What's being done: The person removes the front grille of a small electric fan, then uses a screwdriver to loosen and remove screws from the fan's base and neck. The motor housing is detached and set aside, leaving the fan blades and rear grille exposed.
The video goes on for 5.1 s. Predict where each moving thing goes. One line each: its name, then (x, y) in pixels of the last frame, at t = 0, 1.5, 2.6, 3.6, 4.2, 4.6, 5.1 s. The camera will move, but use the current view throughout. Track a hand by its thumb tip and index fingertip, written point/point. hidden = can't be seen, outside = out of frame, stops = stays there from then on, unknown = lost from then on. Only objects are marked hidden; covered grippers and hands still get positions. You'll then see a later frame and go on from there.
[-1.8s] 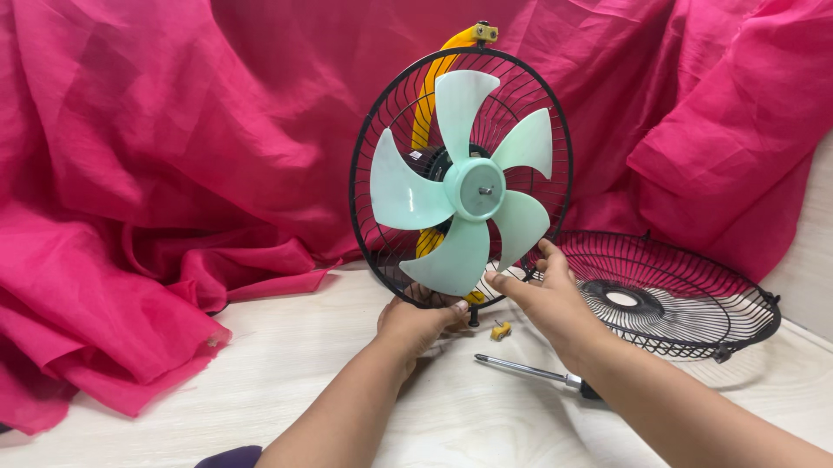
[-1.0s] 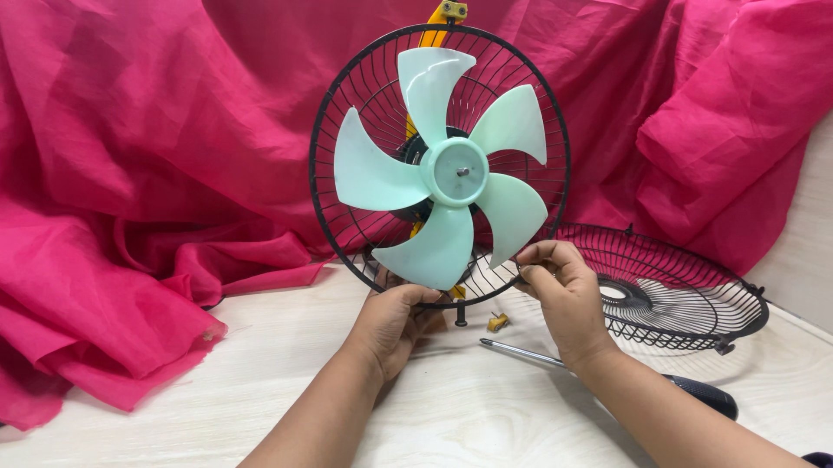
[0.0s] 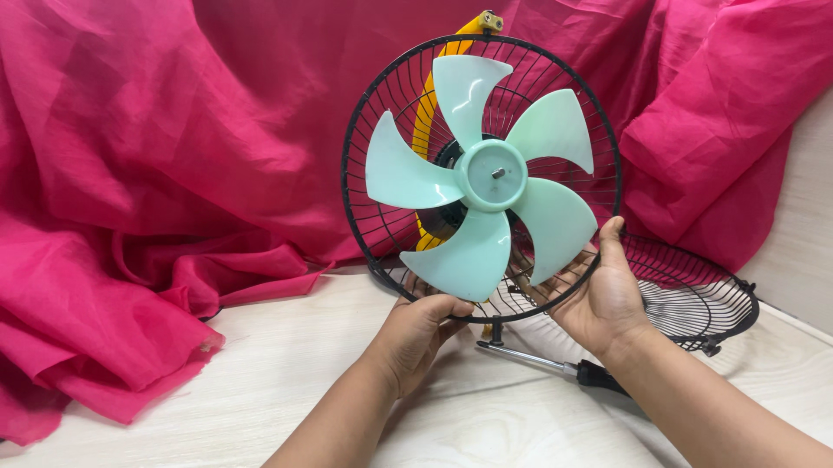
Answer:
small fan with mint blades, black rear grille and yellow bracket: (489, 177) (466, 189) (447, 184) (392, 114) (398, 177) (397, 225) (398, 241)
black cylindrical motor housing: hidden hidden hidden hidden (462, 179) (453, 157) (440, 164)
left hand: (463, 307)/(454, 270) (351, 132)/(370, 162) (299, 151)/(354, 179) (217, 147)/(266, 146) (311, 225)/(325, 230) (304, 249)/(301, 251) (215, 232)/(309, 247)
right hand: (624, 214)/(544, 219) (583, 209)/(526, 217) (531, 244)/(461, 265) (496, 224)/(488, 232) (512, 239)/(510, 217) (512, 261)/(509, 233) (521, 267)/(517, 235)

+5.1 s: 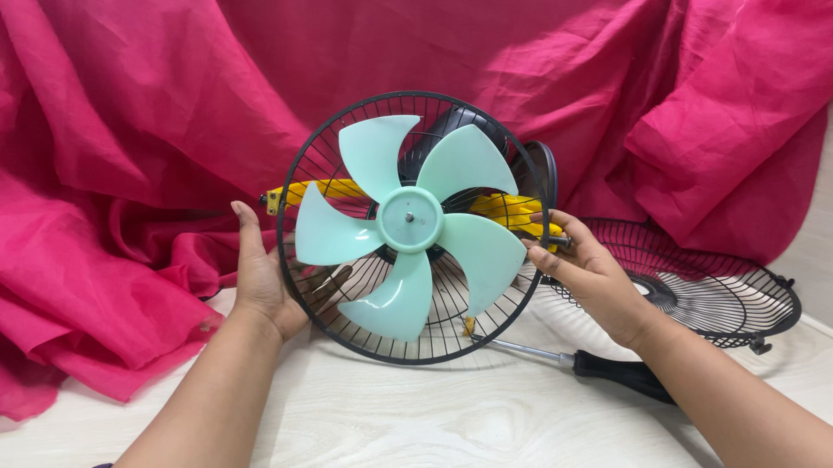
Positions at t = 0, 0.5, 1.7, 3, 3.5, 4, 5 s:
small fan with mint blades, black rear grille and yellow bracket: (410, 220) (393, 203) (412, 180) (424, 230) (420, 241) (418, 243) (406, 248)
black cylindrical motor housing: (456, 140) (441, 159) (359, 185) (342, 233) (251, 182) (267, 93) (547, 183)
left hand: (228, 206)/(322, 224) (206, 182)/(234, 180) (240, 189)/(255, 195) (346, 240)/(340, 220) (274, 229)/(297, 228) (273, 150)/(172, 81) (467, 238)/(488, 140)
right hand: (537, 249)/(534, 216) (513, 261)/(534, 194) (508, 228)/(487, 241) (551, 236)/(522, 262) (543, 247)/(516, 272) (537, 250)/(518, 250) (527, 264)/(525, 282)

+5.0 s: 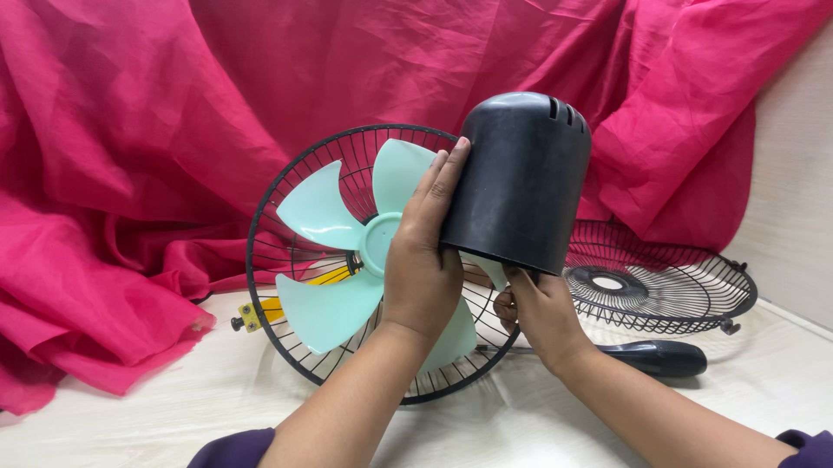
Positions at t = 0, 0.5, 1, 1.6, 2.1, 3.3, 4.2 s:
small fan with mint blades, black rear grille and yellow bracket: (387, 247) (388, 249) (388, 249) (392, 246) (391, 244) (386, 249) (404, 250)
black cylindrical motor housing: (518, 182) (504, 188) (522, 176) (661, 199) (605, 248) stops
black-handled screwdriver: (620, 354) (620, 354) (620, 354) (620, 354) (620, 354) (549, 332) (535, 281)
left hand: (446, 236)/(463, 141) (438, 240)/(450, 151) (460, 265)/(462, 162) (510, 289)/(512, 259) (520, 372)/(515, 266) (234, 248)/(269, 259) (229, 238)/(291, 247)
right hand: (506, 262)/(504, 279) (490, 277)/(512, 241) (559, 226)/(534, 237) (642, 244)/(733, 195) (588, 267)/(591, 256) (518, 258)/(517, 257) (515, 258)/(525, 223)

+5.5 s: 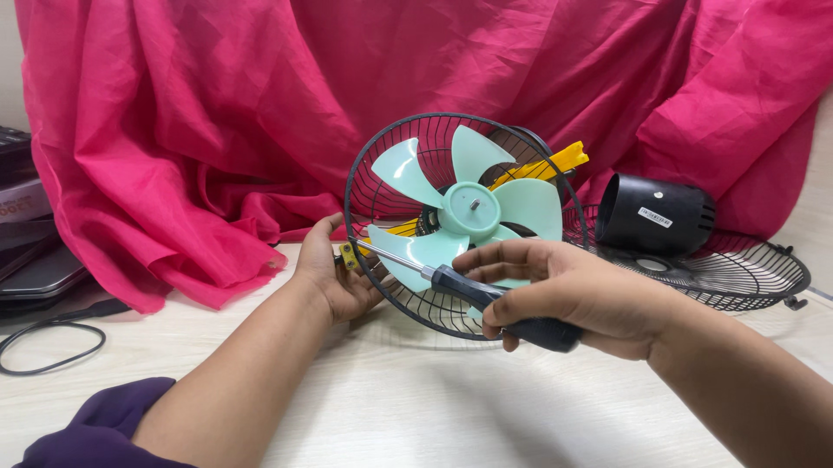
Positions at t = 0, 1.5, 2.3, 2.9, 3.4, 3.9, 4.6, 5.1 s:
small fan with mint blades, black rear grille and yellow bracket: (469, 213) (447, 210) (446, 211) (468, 214) (460, 215) (445, 213) (488, 213) (492, 211)
black-handled screwdriver: (453, 282) (435, 231) (431, 239) (475, 322) (598, 243) (580, 215) (607, 222) (616, 214)
left hand: (338, 212)/(380, 238) (329, 206)/(382, 227) (328, 206)/(383, 228) (339, 208)/(378, 244) (367, 220)/(378, 229) (343, 204)/(368, 229) (407, 203)/(440, 220) (402, 212)/(440, 221)
right hand: (492, 311)/(462, 268) (453, 244)/(515, 153) (448, 244)/(517, 167) (505, 338)/(504, 286) (610, 237)/(582, 258) (584, 221)/(561, 239) (616, 230)/(584, 238) (622, 231)/(592, 231)

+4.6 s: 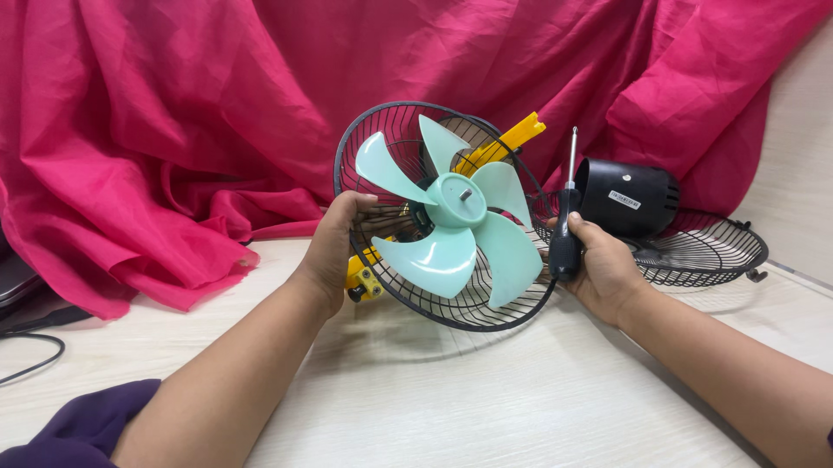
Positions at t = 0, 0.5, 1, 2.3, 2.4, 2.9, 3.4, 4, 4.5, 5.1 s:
small fan with mint blades, black rear grille and yellow bracket: (452, 204) (455, 202) (457, 200) (385, 143) (391, 143) (414, 141) (363, 96) (380, 86) (383, 149) (429, 183)
black-handled screwdriver: (568, 208) (576, 199) (570, 202) (508, 215) (520, 216) (547, 215) (486, 238) (487, 231) (474, 270) (598, 283)
left hand: (368, 197)/(404, 213) (361, 206)/(403, 214) (361, 207)/(402, 214) (341, 179)/(347, 176) (369, 192)/(358, 176) (424, 206)/(385, 176) (396, 182)/(339, 138) (434, 169)/(351, 120) (422, 203)/(362, 167) (450, 237)/(405, 200)
right hand: (577, 216)/(548, 225) (583, 216)/(555, 218) (577, 218)/(555, 225) (503, 231)/(487, 244) (515, 225)/(499, 235) (532, 238)/(523, 240) (491, 284)/(456, 248) (487, 231)/(430, 244) (464, 248)/(447, 263) (597, 304)/(595, 284)

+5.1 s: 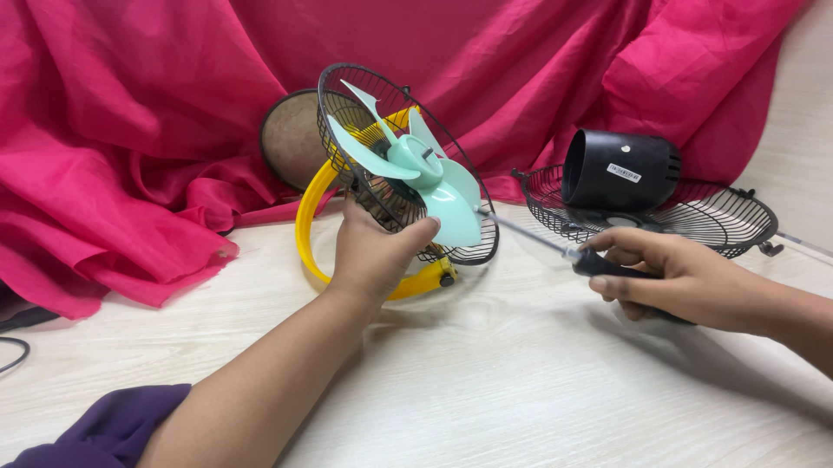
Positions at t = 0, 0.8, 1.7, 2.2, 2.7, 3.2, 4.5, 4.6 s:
small fan with mint blades, black rear grille and yellow bracket: (410, 165) (384, 179) (386, 181) stops
black-handled screwdriver: (588, 263) (545, 302) (544, 305) (544, 276) (544, 295) (544, 281) stops
left hand: (434, 220)/(387, 184) (393, 245)/(368, 227) (393, 247)/(350, 234) (399, 248)/(350, 236) stops
right hand: (588, 283)/(586, 263) (556, 318)/(538, 302) (562, 320)/(541, 310) (564, 284)/(513, 260) (564, 318)/(558, 285) (563, 303)/(531, 264) (554, 300)/(510, 272) (564, 305)/(523, 259)

